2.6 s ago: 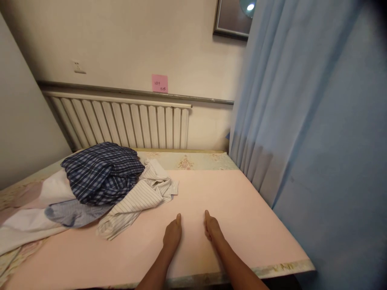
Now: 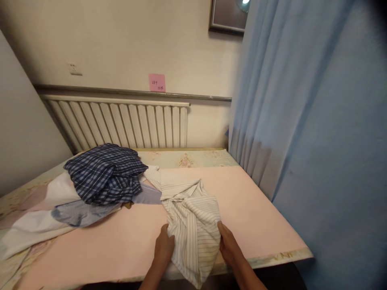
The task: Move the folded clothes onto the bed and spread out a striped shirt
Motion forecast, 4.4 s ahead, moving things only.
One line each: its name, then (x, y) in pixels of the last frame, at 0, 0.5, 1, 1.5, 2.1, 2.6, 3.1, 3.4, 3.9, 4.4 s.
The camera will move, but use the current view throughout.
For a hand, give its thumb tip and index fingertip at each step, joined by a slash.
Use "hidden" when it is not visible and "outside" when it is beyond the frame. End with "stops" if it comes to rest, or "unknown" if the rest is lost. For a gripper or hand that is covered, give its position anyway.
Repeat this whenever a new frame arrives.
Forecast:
white striped shirt: (192, 224) (208, 227) (209, 223) (209, 222) (207, 218) (202, 221) (200, 220) (200, 217) (197, 219) (199, 222)
left hand: (170, 236)/(168, 225) (194, 265)/(198, 246) (177, 232)/(179, 229) (168, 201)/(167, 203) (167, 196)/(167, 197) (166, 243)/(167, 251) (148, 205)/(151, 199) (152, 199)/(154, 189) (121, 210)/(123, 213) (128, 218)/(129, 219)

